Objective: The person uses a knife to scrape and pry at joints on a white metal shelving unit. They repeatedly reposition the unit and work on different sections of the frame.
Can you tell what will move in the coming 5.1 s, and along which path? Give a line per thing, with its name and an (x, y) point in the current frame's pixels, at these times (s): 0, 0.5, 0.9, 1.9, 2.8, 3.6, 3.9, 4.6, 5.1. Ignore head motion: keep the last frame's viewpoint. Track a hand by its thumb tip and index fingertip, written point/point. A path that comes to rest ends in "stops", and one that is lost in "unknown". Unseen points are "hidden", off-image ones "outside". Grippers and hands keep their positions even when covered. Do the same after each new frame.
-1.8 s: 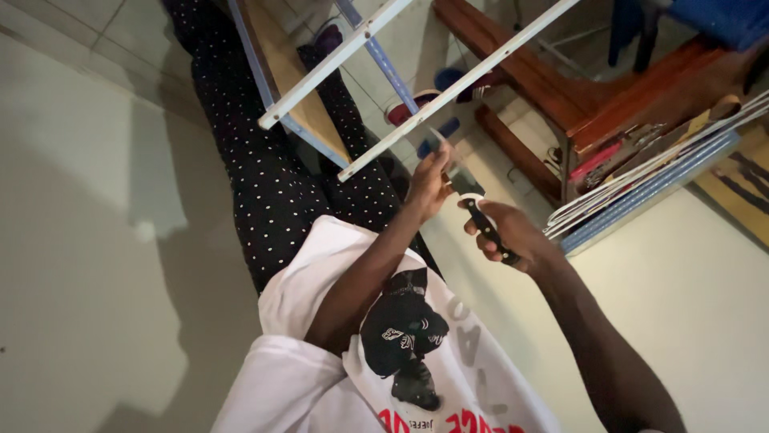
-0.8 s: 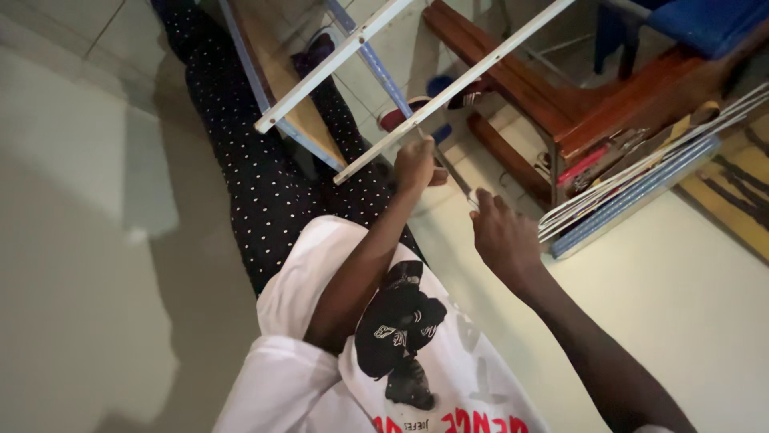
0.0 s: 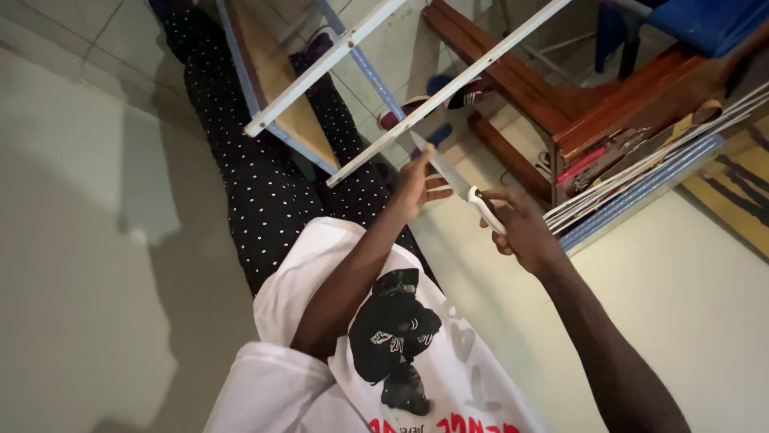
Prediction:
kitchen knife with black and white handle: (463, 186) (461, 196) (469, 184) (475, 162) (474, 155) (475, 157) (479, 153) stops
left hand: (423, 151)/(439, 158) (424, 152)/(443, 158) (444, 143)/(439, 155) (482, 182)/(479, 190) (490, 166)/(501, 182) (492, 163)/(500, 182) (500, 160)/(509, 173) (488, 165)/(506, 179) (490, 166)/(504, 179)
right hand: (494, 212)/(484, 196) (477, 216)/(467, 219) (476, 220)/(491, 208) (484, 214)/(497, 201) (505, 189)/(505, 202) (504, 190)/(518, 178) (512, 196)/(529, 182) (515, 183)/(518, 180) (502, 199)/(511, 185)

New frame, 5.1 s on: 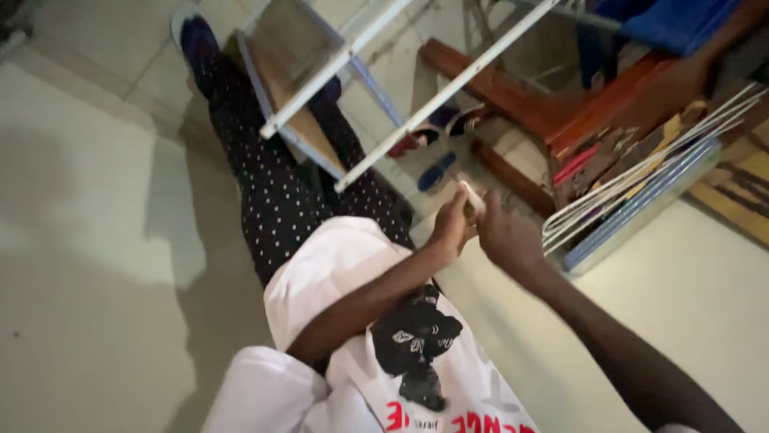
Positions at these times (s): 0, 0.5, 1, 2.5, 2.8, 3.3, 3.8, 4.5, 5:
kitchen knife with black and white handle: (457, 178) (448, 176) (446, 176) (456, 169) (453, 169) (443, 175) (442, 173) (439, 179) (430, 175)
left hand: (467, 189)/(482, 199) (470, 187)/(480, 196) (467, 188)/(481, 195) (465, 180)/(482, 185) (472, 179)/(483, 186) (463, 181)/(480, 190) (459, 182)/(468, 185) (461, 184)/(471, 191) (449, 183)/(458, 199)
right hand: (481, 217)/(487, 204) (477, 217)/(478, 196) (476, 223)/(483, 198) (481, 214)/(486, 199) (487, 223)/(490, 192) (481, 214)/(484, 201) (476, 208)/(478, 208) (476, 222)/(485, 197) (457, 202)/(467, 199)

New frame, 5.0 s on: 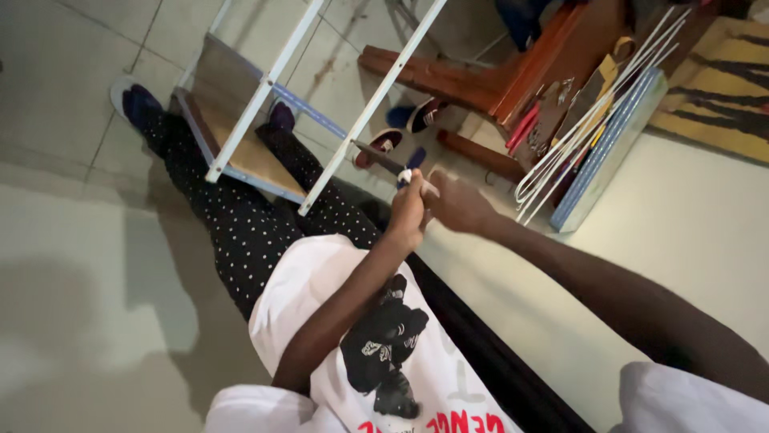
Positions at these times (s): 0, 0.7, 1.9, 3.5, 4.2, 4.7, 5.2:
kitchen knife with black and white handle: (396, 170) (420, 172) (448, 198) (673, 65) stops
white metal shelving unit: (300, 102) (324, 91) (345, 75) outside stops
blue-edged shelf board with green leaf print: (604, 147) (604, 147) (604, 147) (592, 217) (623, 211) (671, 97) (331, 10)
left hand: (416, 173)/(428, 187) (262, 131)/(217, 121) (255, 128)/(235, 123) (670, 87)/(684, 67) outside/(754, 111) unknown
right hand: (422, 191)/(434, 186) (436, 180)/(441, 188) (450, 189)/(449, 193) (553, 289)/(538, 290) (535, 293)/(530, 284) (592, 245)/(586, 221) (419, 104)/(414, 89)

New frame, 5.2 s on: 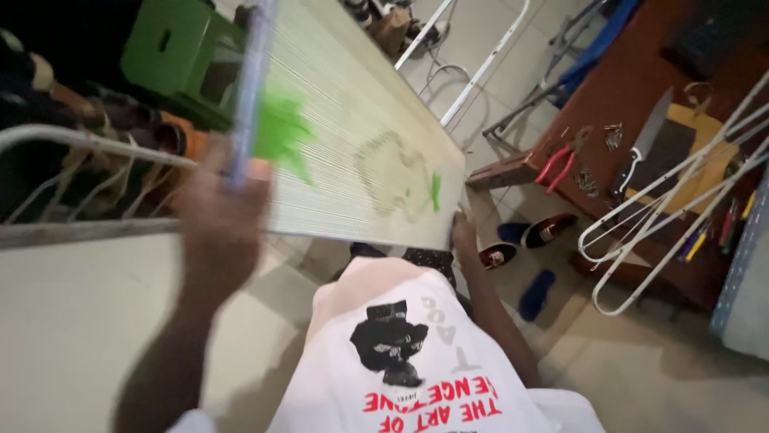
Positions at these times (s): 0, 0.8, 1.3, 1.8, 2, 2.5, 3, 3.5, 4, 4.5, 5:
white metal shelving unit: (463, 60) (463, 60) (371, 108) (380, 79) (383, 51) (364, 49) (349, 35) (374, 86) (382, 80) (381, 71) (379, 66)
blue-edged shelf board with green leaf print: (348, 144) (429, 164) (442, 163) (440, 141) (419, 119) (385, 103) (378, 119) (382, 112) (386, 106) stops
left hand: (260, 165)/(266, 165) (445, 218)/(428, 202) (389, 176)/(385, 174) (398, 174)/(401, 190) (399, 175)/(399, 191) (405, 178)/(404, 185) (404, 173)/(401, 169) (368, 128)/(357, 119) (361, 131)/(362, 120) stops
right hand: (454, 208)/(454, 201) (435, 234)/(442, 218) (454, 221)/(456, 230) (454, 201)/(458, 205) (439, 178)/(442, 166) (408, 151)/(409, 146) (408, 168)/(407, 153) (408, 176)/(405, 160) stops

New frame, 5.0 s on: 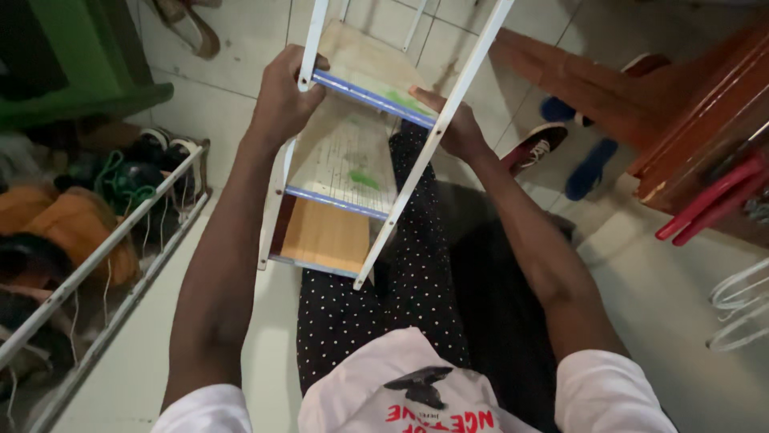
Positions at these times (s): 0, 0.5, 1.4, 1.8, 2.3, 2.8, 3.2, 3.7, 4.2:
white metal shelving unit: (354, 150) (351, 154) (370, 119) (398, 119) (387, 130) (393, 133) (390, 133) (392, 135) (394, 143)
blue-edged shelf board with green leaf print: (370, 75) (367, 77) (390, 80) (415, 88) (402, 75) (414, 74) (413, 73) (414, 71) (412, 81)
small metal screw: hidden hidden hidden hidden hidden hidden (498, 146) (483, 141) (477, 136)
left hand: (323, 85)/(323, 66) (327, 88)/(319, 69) (449, 132)/(428, 110) (448, 129)/(450, 115) (434, 137)/(448, 111) (450, 117)/(469, 128) (455, 103)/(463, 128) (460, 106)/(462, 123) (459, 109)/(460, 121)
right hand: (424, 109)/(417, 87) (424, 113)/(412, 88) (480, 215)/(480, 195) outside outside outside (507, 161)/(505, 152) (484, 148)/(485, 144) (480, 140)/(485, 124)

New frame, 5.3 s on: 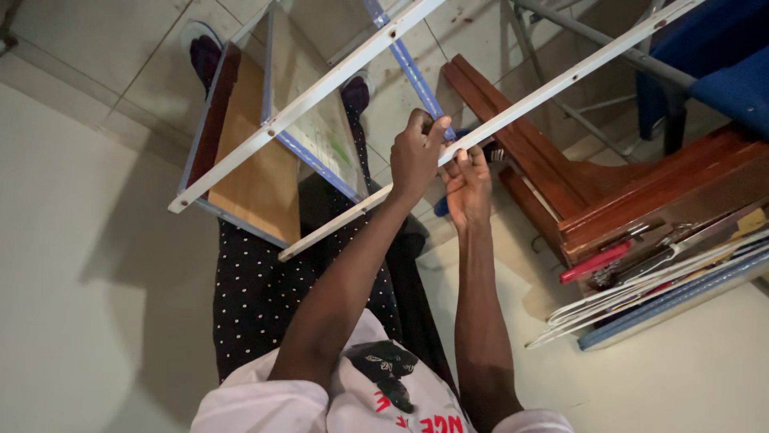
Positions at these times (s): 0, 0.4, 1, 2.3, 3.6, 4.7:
white metal shelving unit: (384, 114) (381, 117) (399, 108) (377, 113) (396, 138) (399, 134)
blue-edged shelf board with green leaf print: (411, 66) (404, 69) (432, 68) (445, 65) (435, 89) (429, 91)
left hand: (448, 119)/(436, 128) (448, 119)/(435, 127) (456, 120)/(439, 125) (436, 128)/(438, 100) (368, 48)/(374, 25) (422, 64)/(396, 18)
right hand: (462, 154)/(465, 142) (460, 152)/(462, 138) (470, 153)/(465, 140) (444, 153)/(438, 144) (425, 84)/(428, 46) (419, 82)/(425, 57)

